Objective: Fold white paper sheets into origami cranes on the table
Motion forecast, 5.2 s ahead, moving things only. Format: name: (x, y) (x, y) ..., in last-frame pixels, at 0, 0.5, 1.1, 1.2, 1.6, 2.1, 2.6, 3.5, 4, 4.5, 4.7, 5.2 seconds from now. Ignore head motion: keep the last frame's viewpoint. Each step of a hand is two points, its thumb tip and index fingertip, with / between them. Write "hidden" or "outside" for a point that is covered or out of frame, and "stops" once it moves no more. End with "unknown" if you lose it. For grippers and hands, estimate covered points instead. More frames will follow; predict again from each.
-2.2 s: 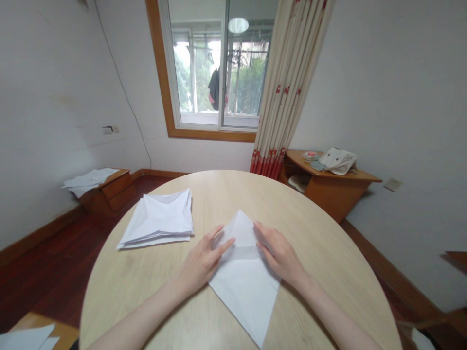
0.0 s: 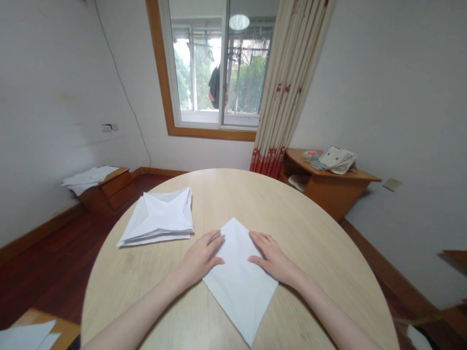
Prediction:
white square paper sheet: (240, 272) (239, 271) (239, 267) (239, 265) (238, 268) (240, 277) (239, 281) (234, 263) (237, 264) (238, 266) (237, 266) (238, 270)
left hand: (221, 258)/(225, 238) (219, 257)/(222, 228) (217, 254)/(209, 216) (215, 252)/(208, 216) (217, 250)/(224, 230) (212, 253)/(229, 252) (218, 255)/(232, 263) (230, 272)/(233, 247) (232, 276)/(232, 246) (228, 291)/(230, 244) (227, 288)/(229, 245) (226, 263)/(228, 246)
right hand: (249, 256)/(246, 233) (246, 257)/(247, 228) (253, 250)/(258, 217) (255, 250)/(259, 217) (256, 248)/(256, 220) (270, 251)/(249, 244) (254, 251)/(243, 260) (243, 262)/(233, 244) (244, 264)/(243, 239) (245, 263)/(242, 240) (246, 275)/(241, 242) (250, 270)/(244, 243)

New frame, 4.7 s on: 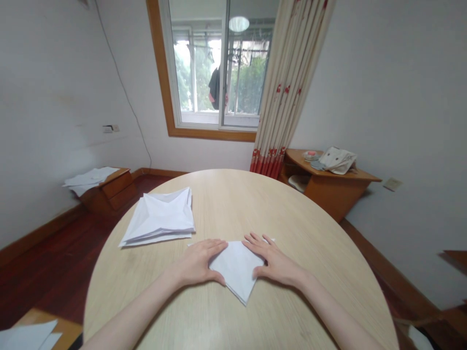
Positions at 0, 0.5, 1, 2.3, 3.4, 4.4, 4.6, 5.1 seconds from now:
white square paper sheet: (238, 265) (238, 269) (237, 267) (240, 250) (241, 246) (238, 239) stops
left hand: (227, 288)/(230, 245) (227, 263)/(228, 246) (216, 244)/(223, 232) (221, 256)/(226, 253) (227, 268)/(224, 270) stops
right hand: (246, 275)/(242, 242) (250, 270)/(244, 243) (261, 243)/(255, 220) (238, 311)/(228, 258) (272, 291)/(234, 268) (259, 240)/(260, 246) (259, 235)/(259, 236) (262, 230)/(265, 243)

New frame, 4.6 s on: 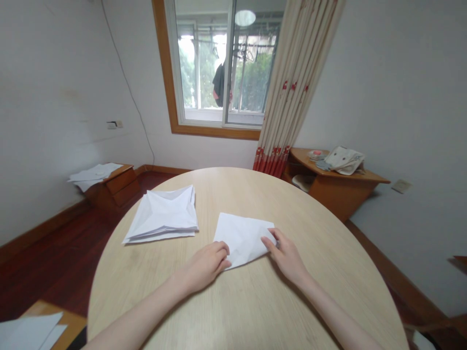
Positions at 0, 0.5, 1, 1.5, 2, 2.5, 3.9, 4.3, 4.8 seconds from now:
white square paper sheet: (242, 238) (243, 239) (244, 240) (244, 239) (244, 237) (241, 238) (233, 246) (231, 247) (229, 247)
left hand: (229, 261)/(228, 265) (229, 264)/(227, 267) (230, 265)/(226, 270) (230, 264)/(226, 272) (230, 263)/(226, 271) (230, 262)/(227, 269) (236, 283)/(240, 262) (239, 290)/(243, 259) (239, 293)/(243, 258)
right hand: (264, 236)/(263, 237) (268, 231)/(269, 244) (270, 229)/(269, 236) (282, 230)/(276, 226) (273, 260)/(265, 258) (261, 266)/(246, 261) (250, 253)/(240, 246) (249, 251)/(241, 232) (250, 249)/(245, 228)

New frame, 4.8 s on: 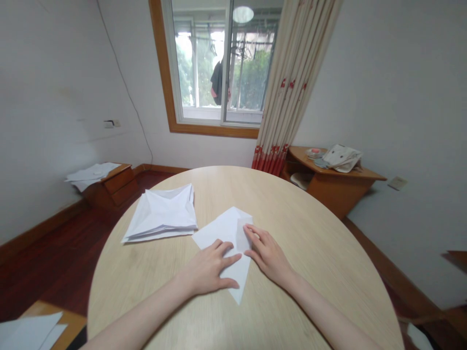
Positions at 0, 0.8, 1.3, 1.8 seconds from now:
left hand: (238, 290)/(242, 255) (233, 267)/(242, 255) stops
right hand: (249, 247)/(244, 226) (251, 247)/(255, 253) (249, 254)/(253, 260) (248, 266)/(253, 273)

